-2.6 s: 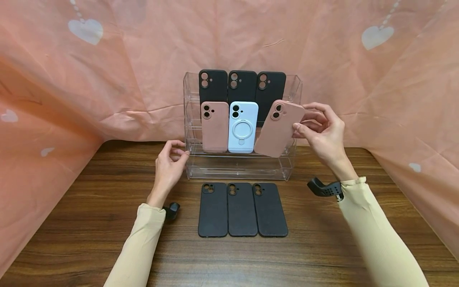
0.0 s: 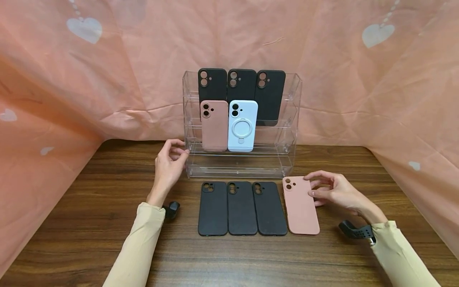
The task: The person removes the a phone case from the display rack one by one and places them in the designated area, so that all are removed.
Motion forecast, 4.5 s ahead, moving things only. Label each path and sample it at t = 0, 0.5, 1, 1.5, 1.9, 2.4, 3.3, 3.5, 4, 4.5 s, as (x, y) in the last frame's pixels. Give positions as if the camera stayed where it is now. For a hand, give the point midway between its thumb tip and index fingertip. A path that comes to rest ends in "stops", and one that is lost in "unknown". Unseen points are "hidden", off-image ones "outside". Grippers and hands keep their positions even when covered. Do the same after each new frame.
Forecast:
right hand: (310, 187) (308, 193) (306, 195) (305, 194) (305, 192) (308, 175) (298, 147) (292, 142) (280, 131) (271, 123)

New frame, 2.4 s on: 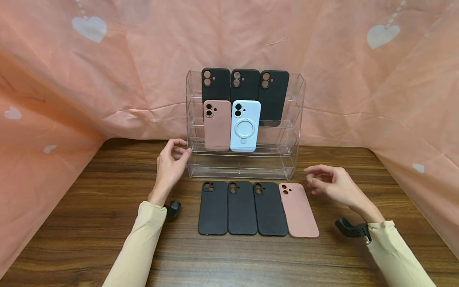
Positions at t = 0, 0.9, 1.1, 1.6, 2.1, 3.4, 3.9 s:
right hand: (310, 176) (301, 148) (295, 142) (283, 132) (274, 123) (262, 114) (263, 114)

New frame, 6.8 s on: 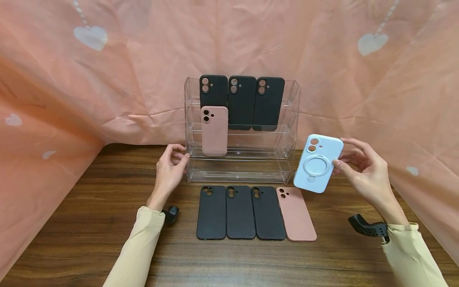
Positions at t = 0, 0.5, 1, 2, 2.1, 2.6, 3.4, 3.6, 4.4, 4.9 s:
light blue phone case with ring stand: (318, 163) (327, 178) (329, 186) (332, 195) (334, 198) (331, 207) (330, 206) (329, 207) (326, 210) (326, 211)
right hand: (342, 153) (351, 166) (352, 173) (354, 180) (353, 182) (349, 188) (340, 187) (339, 190) (334, 198) (333, 199)

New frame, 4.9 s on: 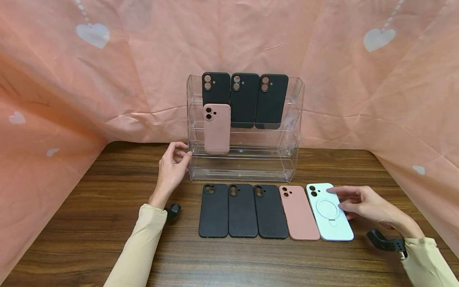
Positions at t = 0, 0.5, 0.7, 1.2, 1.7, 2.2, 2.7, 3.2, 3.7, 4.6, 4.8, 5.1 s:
right hand: (337, 198) (335, 201) (334, 201) (334, 203) (336, 191) (328, 167) (311, 149) (290, 135) (270, 129) (241, 118) (237, 117) (232, 115)

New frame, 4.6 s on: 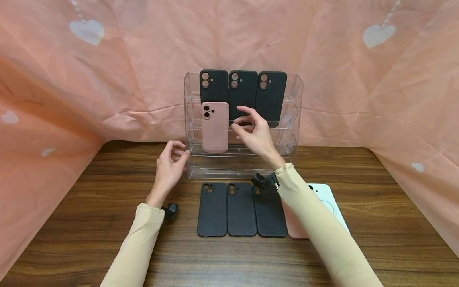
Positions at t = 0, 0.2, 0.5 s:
right hand: (239, 116) (235, 116) (231, 113)

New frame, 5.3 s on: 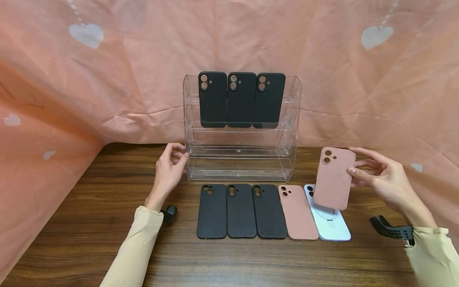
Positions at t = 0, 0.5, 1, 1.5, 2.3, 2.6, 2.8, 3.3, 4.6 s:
pink phone case: (334, 179) (346, 187) (356, 197) (363, 206) (357, 212) (357, 212) (356, 212) (356, 212) (353, 213)
left hand: (191, 151) (190, 151) (190, 151) (191, 151) (190, 151) (190, 151) (190, 151) (191, 151) (193, 121)
right hand: (352, 161) (362, 168) (370, 176) (374, 184) (358, 193) (356, 195) (355, 197) (357, 196) (316, 160)

